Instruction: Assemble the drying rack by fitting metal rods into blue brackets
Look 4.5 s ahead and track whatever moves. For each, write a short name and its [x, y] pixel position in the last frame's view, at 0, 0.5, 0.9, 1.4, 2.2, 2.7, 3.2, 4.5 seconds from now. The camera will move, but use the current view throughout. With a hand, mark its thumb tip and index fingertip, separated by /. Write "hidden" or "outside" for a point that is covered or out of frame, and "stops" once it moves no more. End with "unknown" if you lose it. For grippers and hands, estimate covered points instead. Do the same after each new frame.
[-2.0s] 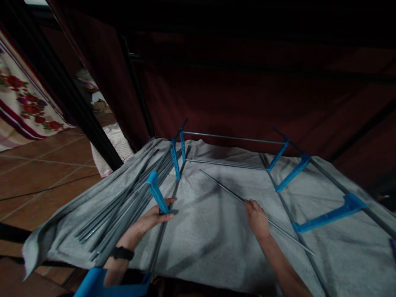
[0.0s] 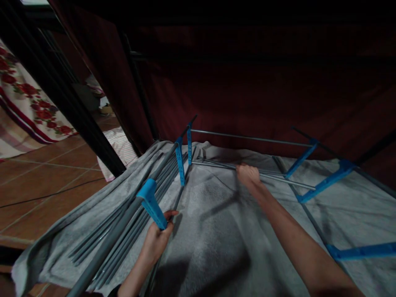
grey metal rod: [254, 174] [241, 171] [277, 195] [303, 235] [276, 222] [244, 200] [243, 197] [266, 236]
rack side frame with blue brackets: [154, 207] [156, 207] [157, 207] [157, 206] [159, 210] [165, 194] [167, 193] [163, 210]
left hand: [173, 222]/[177, 216] [175, 221]/[178, 215] [177, 220]/[179, 216] [177, 222]/[179, 218] [181, 224]/[181, 212] [177, 223]/[179, 211] [179, 221]/[182, 209] unknown
right hand: [242, 171]/[239, 172] [230, 168]/[229, 168] [262, 186]/[258, 182] [289, 222]/[284, 216] [272, 223]/[262, 218] [250, 206]/[241, 201] [242, 200]/[239, 196] [253, 225]/[249, 223]

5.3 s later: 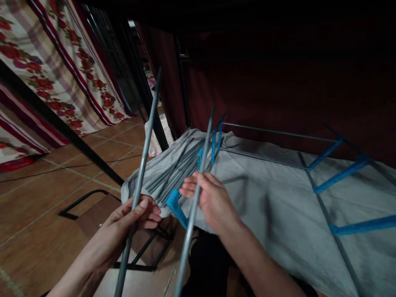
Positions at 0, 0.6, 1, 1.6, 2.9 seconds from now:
grey metal rod: [140, 181] [163, 163] [182, 164] [266, 185] [270, 146]
rack side frame with blue brackets: [191, 186] [191, 186] [191, 186] [191, 186] [193, 165]
left hand: [150, 203]/[152, 205] [167, 178]/[166, 173] [186, 173]/[184, 172] [224, 222]/[224, 218] [220, 145]/[215, 140]
right hand: [195, 171]/[196, 177] [208, 213]/[195, 216] [260, 227]/[252, 227] [272, 182]/[262, 178] [251, 143]/[245, 139]

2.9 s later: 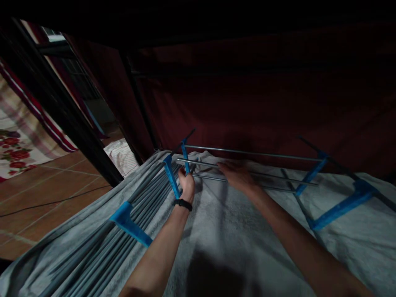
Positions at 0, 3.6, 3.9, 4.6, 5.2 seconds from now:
grey metal rod: [246, 172] [231, 159] [228, 159] [225, 160] [222, 159]
rack side frame with blue brackets: [152, 206] [184, 176] stops
rack side frame with blue brackets: [365, 235] [365, 235] [365, 235] outside outside
left hand: [189, 173]/[183, 167] [279, 169]/[291, 170] [275, 169]/[290, 167] [289, 171]/[298, 170] [305, 172]/[307, 174]
right hand: [222, 170]/[216, 165] [218, 164]/[213, 159] [277, 183]/[263, 184] unknown

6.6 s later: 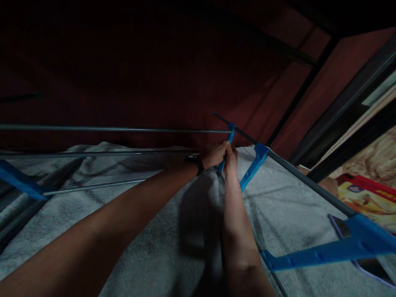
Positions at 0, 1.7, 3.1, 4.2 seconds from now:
left hand: [224, 151]/[226, 148] [224, 148]/[223, 152] [218, 149]/[218, 151] [219, 150]/[219, 152]

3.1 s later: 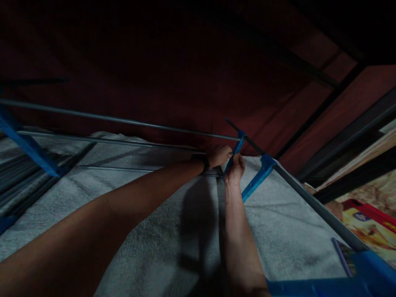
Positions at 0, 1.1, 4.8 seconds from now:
grey metal rod: [131, 143] [131, 144] [141, 145]
left hand: [231, 155]/[230, 157] [232, 156]/[231, 158] [34, 128]/[14, 107]

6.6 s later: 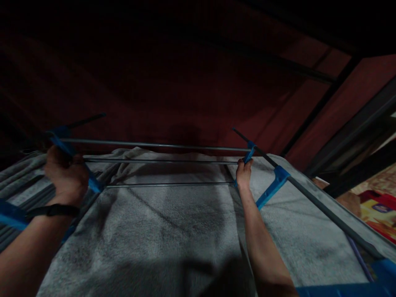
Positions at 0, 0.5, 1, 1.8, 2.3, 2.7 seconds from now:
rack side frame with blue brackets: [312, 247] [294, 215] [241, 200] stops
grey metal rod: [170, 185] [170, 185] [170, 185] [177, 188] stops
right hand: [242, 161]/[244, 161] [243, 161]/[245, 162] [181, 192]/[175, 183] [138, 192]/[134, 188] stops

